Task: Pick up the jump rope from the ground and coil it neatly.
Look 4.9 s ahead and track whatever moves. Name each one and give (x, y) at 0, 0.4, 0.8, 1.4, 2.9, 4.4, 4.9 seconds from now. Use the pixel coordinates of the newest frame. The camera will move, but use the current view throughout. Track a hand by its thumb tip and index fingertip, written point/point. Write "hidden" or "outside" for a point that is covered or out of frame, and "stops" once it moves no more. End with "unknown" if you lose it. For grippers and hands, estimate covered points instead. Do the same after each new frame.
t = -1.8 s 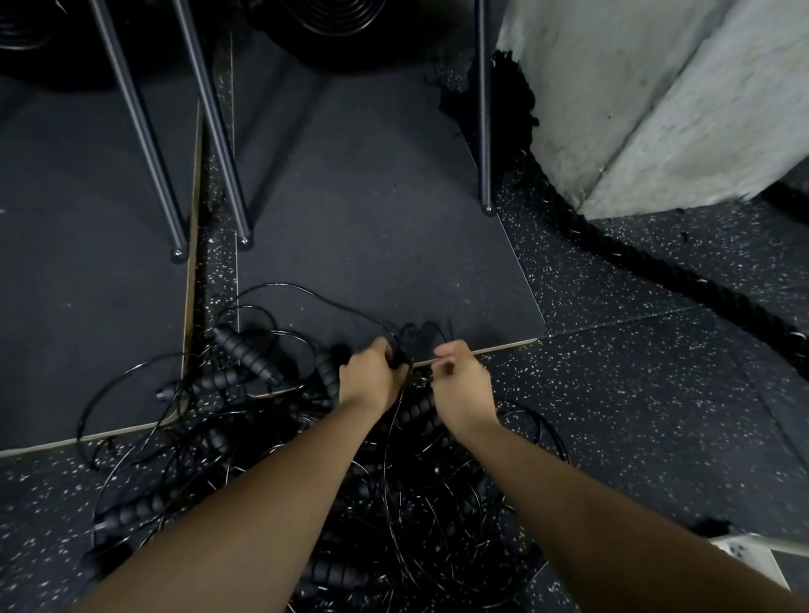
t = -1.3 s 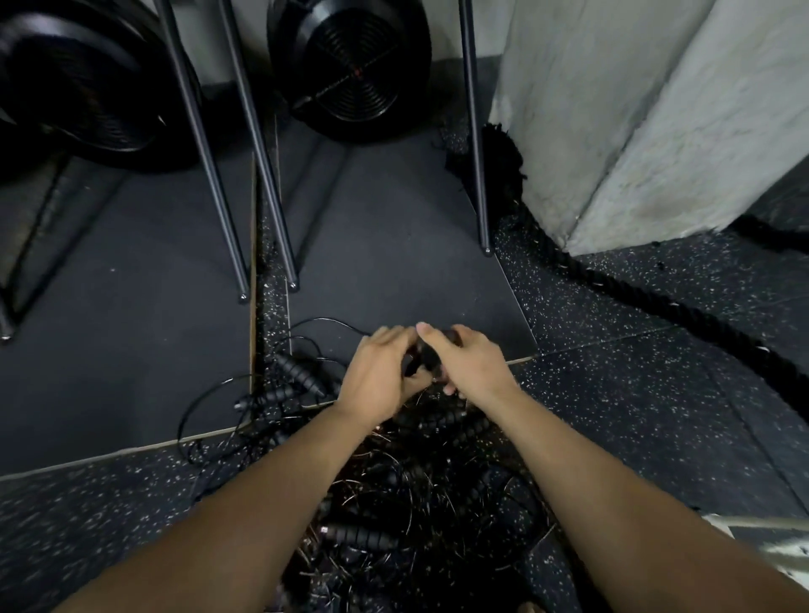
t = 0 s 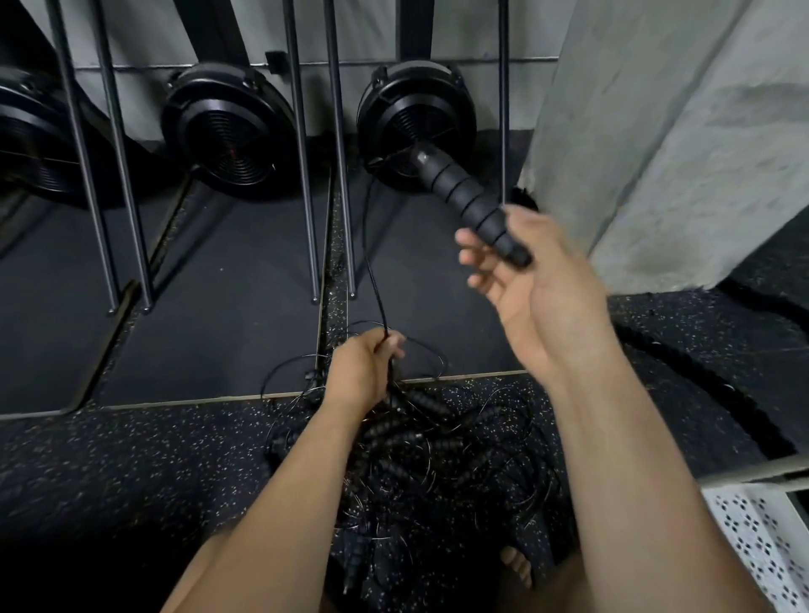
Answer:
black jump rope with foam handles: (468, 202) (423, 321) (428, 314) (552, 243) (476, 281) (465, 282) (468, 279)
left hand: (388, 335)/(401, 342) (401, 278)/(412, 270) (398, 276)/(405, 270) (445, 357)/(453, 362) (427, 313)/(426, 332) (439, 308)/(440, 321) (443, 326)/(444, 327)
right hand: (506, 226)/(491, 214) (400, 349)/(396, 329) (398, 336)/(392, 322) (500, 249)/(501, 251) (446, 295)/(447, 284) (439, 295)/(441, 306) (450, 298)/(456, 313)

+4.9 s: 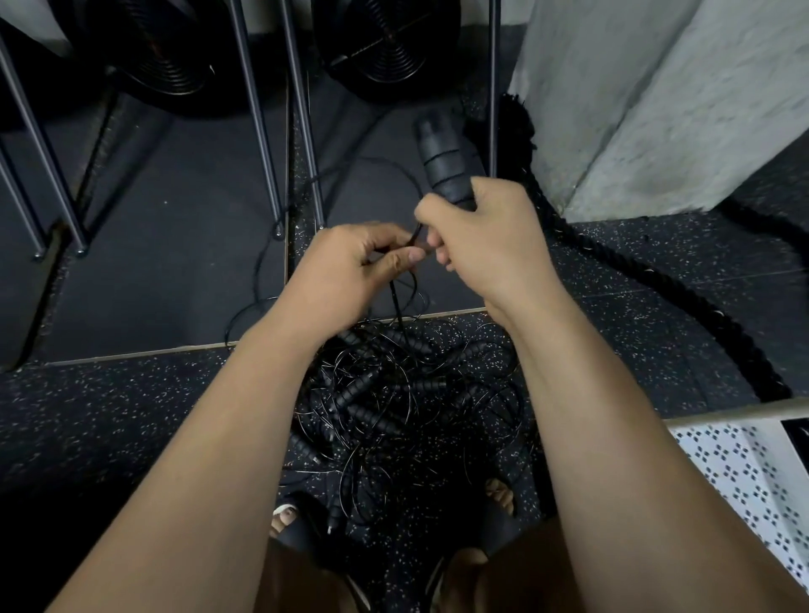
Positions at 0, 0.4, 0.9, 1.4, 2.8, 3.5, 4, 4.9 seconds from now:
black jump rope with foam handles: (450, 187) (590, 120) (443, 201) (508, 150) (549, 146) (398, 229) (498, 161) (408, 247)
left hand: (417, 253)/(419, 256) (390, 260)/(393, 276) (416, 253)/(416, 273) (426, 268)/(403, 285) (417, 256)/(424, 276) (332, 168)/(350, 184) (403, 214)/(422, 263) (334, 194)/(336, 212)
right hand: (425, 214)/(434, 235) (553, 103)/(561, 118) (414, 228)/(422, 241) (462, 164)/(476, 184) (498, 136)/(497, 147) (367, 261)/(370, 252) (442, 171)/(447, 159) (387, 294)/(388, 286)

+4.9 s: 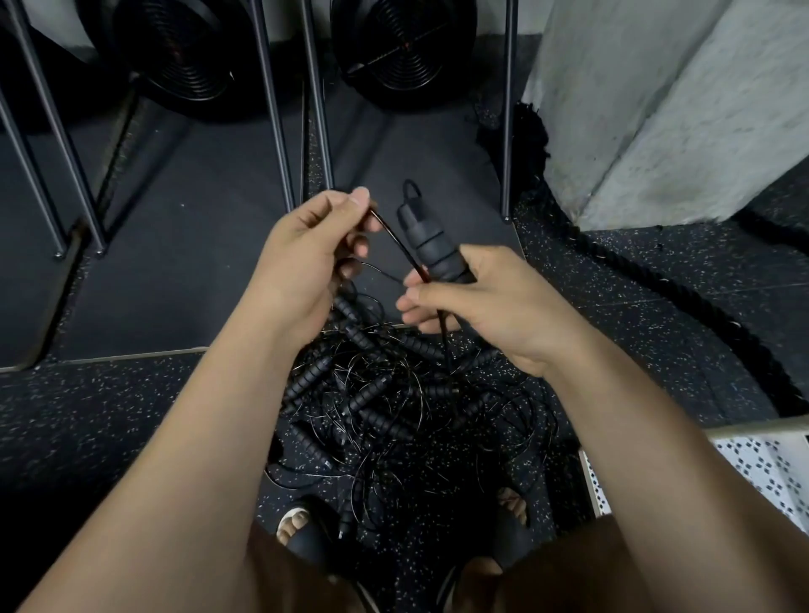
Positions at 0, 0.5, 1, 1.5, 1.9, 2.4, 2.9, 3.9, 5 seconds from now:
black jump rope with foam handles: (437, 253) (504, 218) (534, 217) (490, 259) (451, 273) (534, 143) (476, 225) (557, 164) (413, 257)
left hand: (365, 200)/(367, 218) (418, 256)/(438, 274) (522, 350)/(500, 339) (435, 259)/(445, 283) (365, 205)/(383, 218) (457, 310)/(480, 301) (412, 263)/(400, 285) (489, 323)/(489, 339) (327, 169)/(335, 220)
right hand: (416, 299)/(415, 291) (455, 239)/(450, 228) (487, 213)/(491, 204) (462, 277)/(448, 281) (433, 319)/(433, 306) (472, 155)/(478, 145) (434, 230)/(439, 229) (500, 170)/(511, 159) (379, 291)/(379, 274)

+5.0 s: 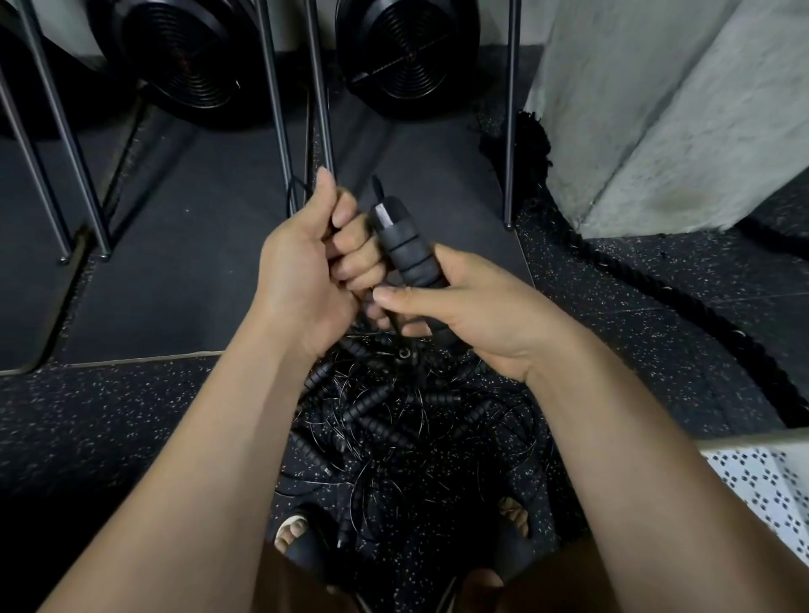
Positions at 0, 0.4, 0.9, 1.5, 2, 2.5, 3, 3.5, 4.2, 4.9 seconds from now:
black jump rope with foam handles: (415, 263) (443, 246) (525, 235) (425, 271) (391, 268) (386, 268) (393, 262) (391, 246) (477, 202) (412, 355)
left hand: (329, 174)/(337, 225) (349, 183)/(420, 244) (506, 274)/(493, 340) (381, 214)/(399, 232) (359, 195)/(383, 221) (358, 193)/(389, 222) (347, 187)/(364, 220) (349, 217)/(376, 222) (437, 244)/(451, 294) (417, 244)/(383, 294)
right hand: (380, 296)/(381, 280) (406, 283)/(409, 249) (503, 189)/(512, 168) (464, 208)/(450, 229) (412, 231)/(400, 250) (403, 232)/(390, 240) (361, 315)/(377, 267) (376, 316)/(359, 240) (436, 244)/(455, 192) (455, 415)/(406, 361)

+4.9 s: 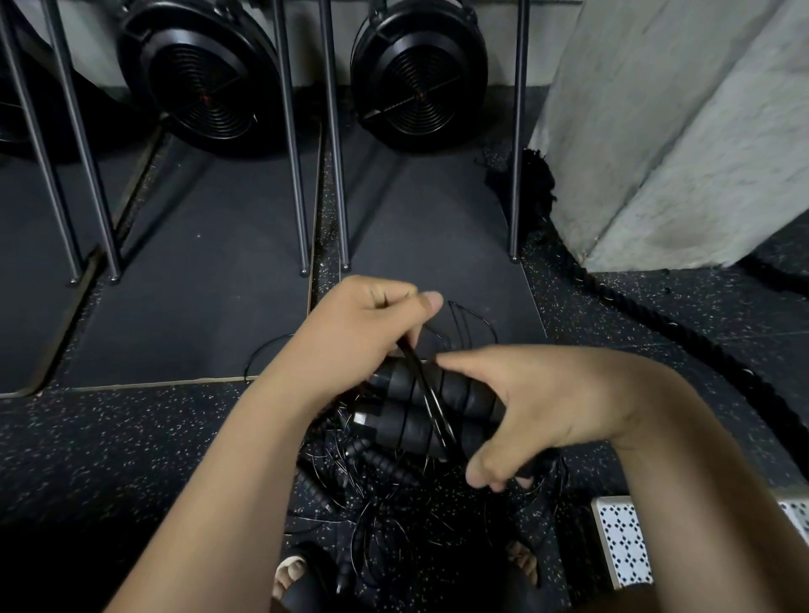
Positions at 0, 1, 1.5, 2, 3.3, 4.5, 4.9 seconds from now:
black jump rope with foam handles: (432, 407) (439, 410) (468, 271) (463, 332) (476, 296) (479, 257) (444, 369)
left hand: (439, 295)/(404, 344) (451, 310)/(410, 340) (428, 285)/(442, 338) (433, 292)/(399, 341) (446, 299)/(422, 354) (448, 302)/(434, 362) (456, 314)/(401, 343)
right hand: (477, 472)/(426, 411) (467, 466)/(442, 411) (450, 328)/(442, 286) (453, 380)/(467, 332) (479, 351)/(490, 295) (464, 308)/(506, 259) (464, 414)/(458, 351)

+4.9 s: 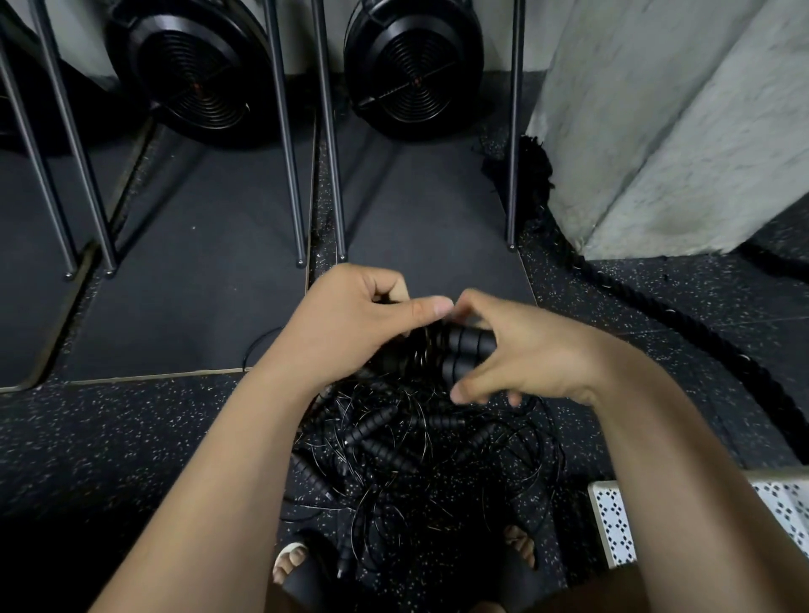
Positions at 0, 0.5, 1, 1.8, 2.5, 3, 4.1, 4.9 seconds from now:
black jump rope with foam handles: (436, 354) (411, 277) (465, 255) (406, 402) (427, 246) (466, 257) (451, 235) (423, 259)
left hand: (448, 299)/(393, 329) (404, 295)/(415, 305) (448, 324)/(419, 345) (438, 318)/(407, 323) (427, 289)/(436, 314) (425, 296)/(454, 306) (414, 298)/(435, 294) (372, 259)/(397, 242)
right hand: (457, 399)/(451, 337) (455, 362)/(433, 290) (453, 300)/(498, 252) (471, 449)/(431, 370) (448, 274)/(459, 246) (447, 293)/(450, 266) (425, 272)/(472, 246) (410, 292)/(435, 263)

